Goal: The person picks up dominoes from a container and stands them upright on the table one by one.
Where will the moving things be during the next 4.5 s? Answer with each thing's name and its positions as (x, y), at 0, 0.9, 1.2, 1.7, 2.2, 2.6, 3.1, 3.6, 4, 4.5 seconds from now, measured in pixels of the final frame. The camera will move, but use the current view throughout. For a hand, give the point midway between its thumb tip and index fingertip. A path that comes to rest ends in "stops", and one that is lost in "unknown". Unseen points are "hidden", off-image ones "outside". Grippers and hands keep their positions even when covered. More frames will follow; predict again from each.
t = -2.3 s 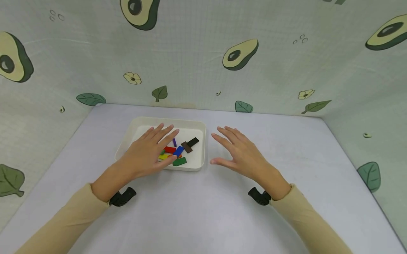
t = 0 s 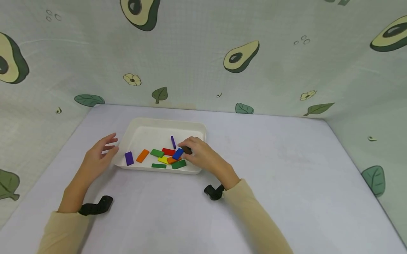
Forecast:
blue domino: (178, 154) (178, 154) (178, 155) (177, 157) (178, 155) (179, 151) (188, 142) (204, 133) (214, 131) (220, 132)
left hand: (113, 140) (114, 150) stops
right hand: (180, 153) (173, 160) (174, 160) (173, 162) (173, 160) (176, 156) (187, 146) (204, 136) (214, 132) (221, 133)

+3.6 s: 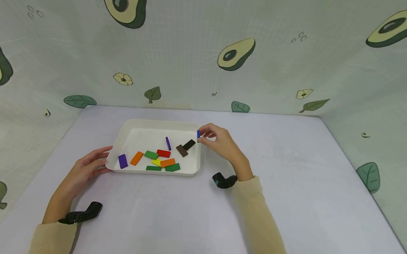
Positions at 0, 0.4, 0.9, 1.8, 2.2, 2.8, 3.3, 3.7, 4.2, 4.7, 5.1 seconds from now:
blue domino: (198, 135) (208, 132) (215, 133) stops
right hand: (199, 137) (209, 132) (216, 133) (217, 136) (217, 136) (217, 135) (217, 133) (217, 131) (206, 131) (189, 142) (175, 151)

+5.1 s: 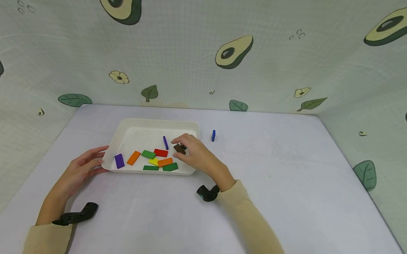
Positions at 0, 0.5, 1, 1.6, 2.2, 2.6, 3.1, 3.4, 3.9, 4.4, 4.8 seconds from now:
orange domino: (165, 162) (165, 162) (165, 162) (164, 162) (163, 162) (164, 161) (166, 159) (167, 157) (171, 152) (181, 142) (192, 134)
right hand: (173, 151) (163, 155) (159, 162) (158, 167) (157, 166) (157, 165) (158, 163) (160, 161) (166, 155) (178, 144) (192, 136)

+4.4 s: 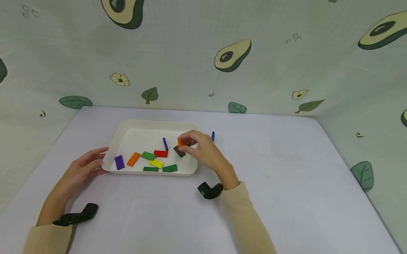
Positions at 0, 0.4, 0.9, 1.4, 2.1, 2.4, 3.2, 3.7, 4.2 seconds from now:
orange domino: (181, 143) (192, 135) (211, 128) (226, 128) (227, 133) (226, 134) (225, 136) stops
right hand: (178, 146) (191, 137) (212, 127) (227, 126) (229, 131) (228, 132) (227, 135) stops

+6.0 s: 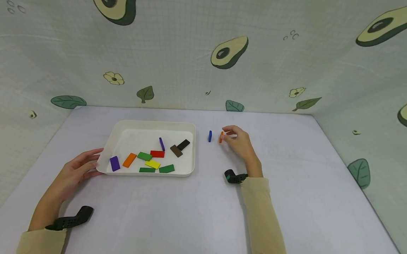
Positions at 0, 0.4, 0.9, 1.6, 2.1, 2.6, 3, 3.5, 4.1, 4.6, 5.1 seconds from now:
right hand: (224, 133) (218, 129) (206, 133) (184, 150) (174, 161) (171, 166) (170, 169) (171, 171) (171, 171) (172, 168) (173, 166)

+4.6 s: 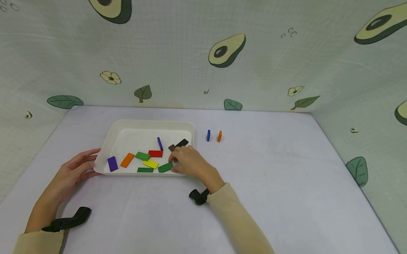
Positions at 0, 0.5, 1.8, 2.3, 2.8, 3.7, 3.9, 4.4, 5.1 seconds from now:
green domino: (165, 167) (167, 166) (177, 153) (187, 147) (196, 142) (222, 132) (227, 131) (232, 132) (234, 136)
right hand: (170, 168) (171, 165) (181, 154) (192, 146) (200, 142) (228, 131) (233, 130) (238, 131) (238, 135)

